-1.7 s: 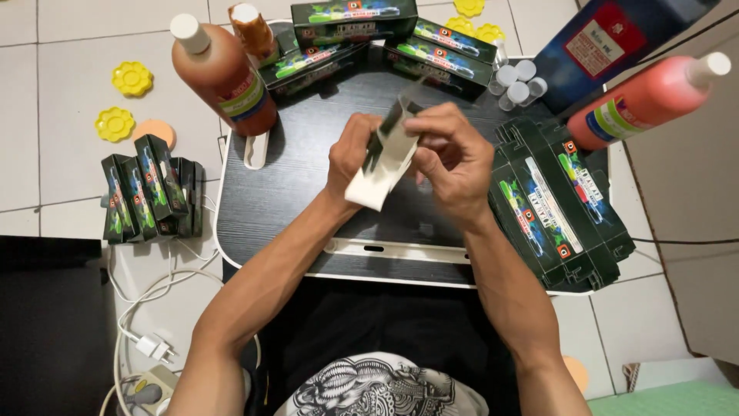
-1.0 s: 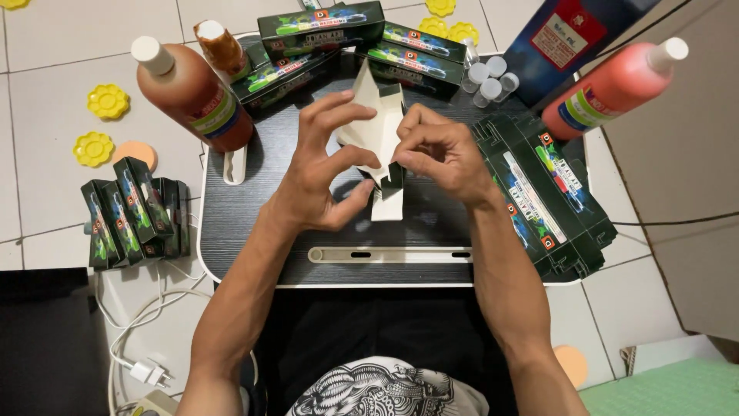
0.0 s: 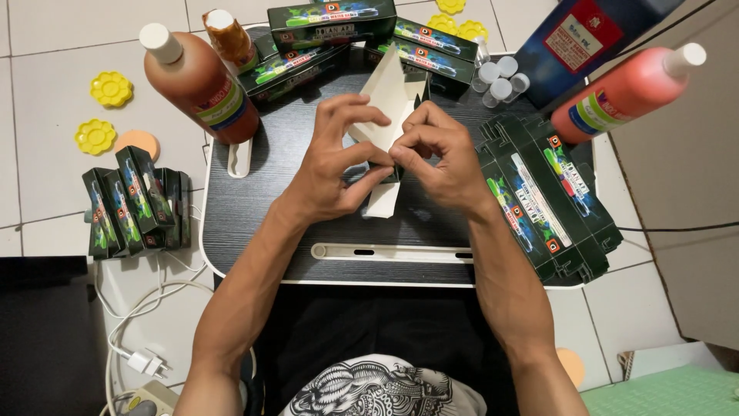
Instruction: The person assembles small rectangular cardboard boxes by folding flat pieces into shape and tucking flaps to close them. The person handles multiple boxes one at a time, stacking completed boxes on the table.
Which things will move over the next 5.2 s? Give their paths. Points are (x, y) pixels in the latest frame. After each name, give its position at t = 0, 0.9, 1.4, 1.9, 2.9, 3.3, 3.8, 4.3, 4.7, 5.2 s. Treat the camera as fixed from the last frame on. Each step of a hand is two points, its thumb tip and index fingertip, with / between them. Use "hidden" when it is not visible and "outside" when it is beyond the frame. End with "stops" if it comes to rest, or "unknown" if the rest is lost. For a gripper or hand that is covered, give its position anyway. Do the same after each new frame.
dark green printed cardboard box: (391, 125) (410, 120) (411, 129) (411, 111) (394, 79) (399, 88) (404, 91) (399, 83) stops
left hand: (395, 165)/(390, 164) (401, 159)/(393, 136) (397, 158)/(398, 150) (399, 158)/(391, 154) (384, 140)/(378, 146) (386, 145)/(382, 154) (390, 154)/(382, 160) (388, 147)/(377, 156) (386, 147)/(377, 156) (376, 136)/(348, 127)
right hand: (391, 146)/(393, 156) (410, 124)/(406, 145) (436, 112)/(437, 112) (434, 120)/(435, 114) (394, 133)/(395, 135) (389, 141)/(401, 139) (386, 139)/(400, 139) (384, 141)/(394, 144) (384, 139)/(391, 147) (415, 116)/(423, 100)

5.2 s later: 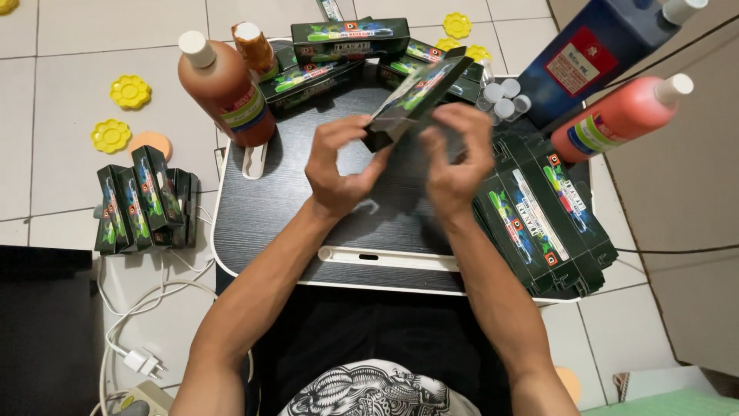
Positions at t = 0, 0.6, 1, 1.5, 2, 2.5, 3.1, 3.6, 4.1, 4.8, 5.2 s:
dark green printed cardboard box: (413, 98) (409, 119) (397, 123) (391, 129) (389, 128) (393, 132) stops
left hand: (390, 143)/(365, 134) (356, 130)/(338, 86) (344, 128)/(335, 95) (343, 121)/(336, 110) (341, 119)/(337, 107) (348, 118)/(340, 114) (361, 126)/(354, 109) (358, 123)/(349, 108) (358, 133)/(352, 116) stops
right hand: (428, 127)/(435, 113) (455, 111)/(467, 97) (438, 113)/(440, 108) (434, 116)/(437, 107) (437, 140)/(444, 114) (435, 118)/(444, 114) (436, 130)/(441, 114) (407, 140)/(438, 118) (427, 134)/(431, 117) (435, 141)/(436, 127) (433, 145)/(438, 128)

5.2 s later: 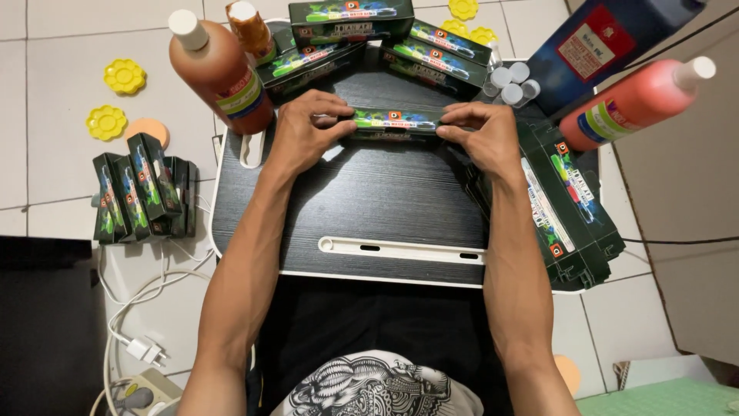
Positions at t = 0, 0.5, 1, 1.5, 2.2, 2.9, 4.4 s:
dark green printed cardboard box: (395, 122) (392, 128) (277, 145) (107, 176) (109, 182) stops
left hand: (358, 126)/(353, 106) (366, 146)/(358, 115) (258, 211)/(218, 179) (107, 207)/(71, 207) (134, 163)/(108, 157) (390, 155)/(372, 142) (378, 144)/(363, 149)
right hand: (437, 133)/(443, 115) (448, 99)/(449, 101) (438, 103)/(436, 107) (412, 112)/(414, 114) (407, 120)/(409, 119) (407, 127)/(410, 126) (505, 189)/(508, 192)

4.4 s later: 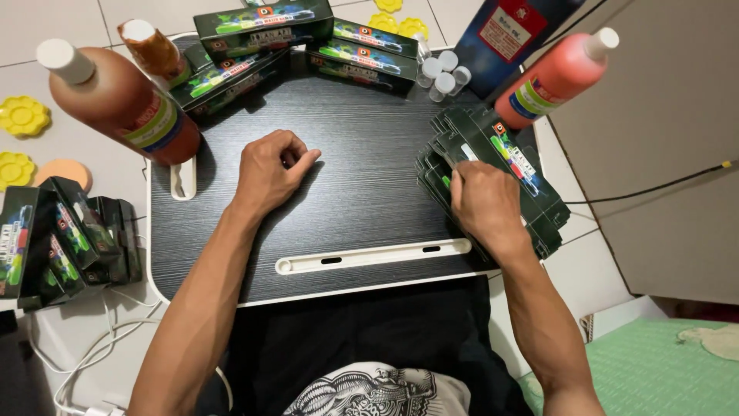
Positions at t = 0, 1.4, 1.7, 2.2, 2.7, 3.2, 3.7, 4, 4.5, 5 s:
flat green printed box blank with white inside: (493, 183) (492, 179) (512, 163) (472, 97) (320, 162) (312, 150) (299, 146) (295, 145) (302, 147) (301, 148)
left hand: (317, 152)/(303, 159) (318, 154)/(303, 159) (316, 154)/(300, 163) (298, 140)/(297, 153) (278, 133)/(278, 123) (351, 200)/(335, 179) (334, 193)/(331, 188) (334, 189)/(332, 182) (337, 190)/(331, 177) (341, 196)/(307, 175)
right hand: (451, 177)/(455, 179) (465, 182)/(472, 173) (537, 153)/(537, 155) (549, 79)/(577, 95) (376, 142)/(382, 136) (370, 159)/(386, 137) (353, 165)/(362, 153) (344, 180)/(349, 175) (345, 179)/(358, 169) (344, 183)/(370, 155)

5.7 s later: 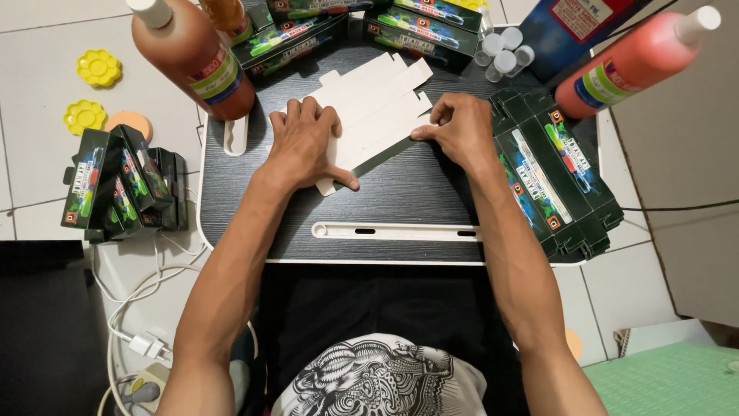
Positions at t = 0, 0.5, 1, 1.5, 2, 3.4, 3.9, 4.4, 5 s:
flat green printed box blank with white inside: (358, 117) (356, 118) (357, 118) (352, 115) (354, 115) (345, 130) (353, 136) stops
left hand: (356, 192)/(335, 137) (353, 196)/(335, 137) (348, 204)/(335, 138) (391, 162)/(352, 137) (350, 191)/(324, 138) (370, 156)/(369, 126) (375, 161)/(372, 130) (371, 165)/(373, 125) (366, 160)/(374, 124)
right hand: (411, 137)/(431, 123) (405, 144)/(435, 122) (426, 132)/(432, 123) (390, 151)/(424, 122) (411, 142)/(430, 117) (386, 127)/(402, 109) (380, 141)/(404, 107) (383, 98)/(410, 101) (377, 131)/(410, 120)

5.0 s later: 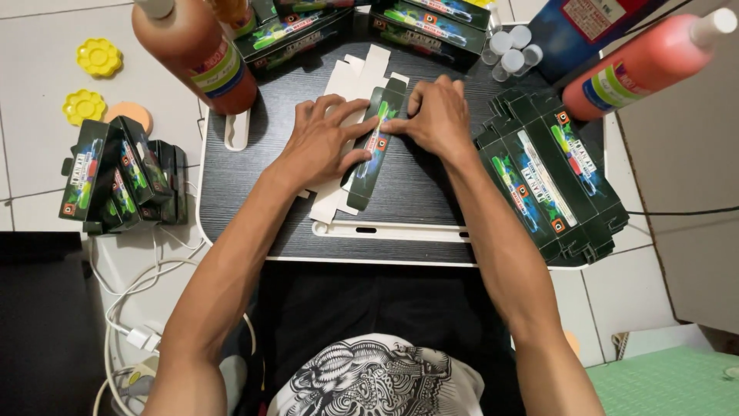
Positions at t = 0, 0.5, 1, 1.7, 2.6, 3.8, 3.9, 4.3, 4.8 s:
flat green printed box blank with white inside: (356, 134) (355, 133) (355, 134) (354, 137) (356, 141) (363, 153) stops
left hand: (369, 158)/(378, 122) (368, 149)/(376, 122) (367, 151)/(375, 125) (368, 151)/(377, 126) (391, 159)/(362, 121) (368, 143)/(366, 91) (367, 144)/(368, 112) stops
right hand: (381, 128)/(415, 118) (374, 166)/(399, 147) (360, 205)/(386, 165) (383, 135)/(407, 114) (396, 102)/(410, 103) (389, 121)/(417, 88) (389, 128)/(416, 91) (398, 121)/(419, 88) (392, 130)/(421, 112)

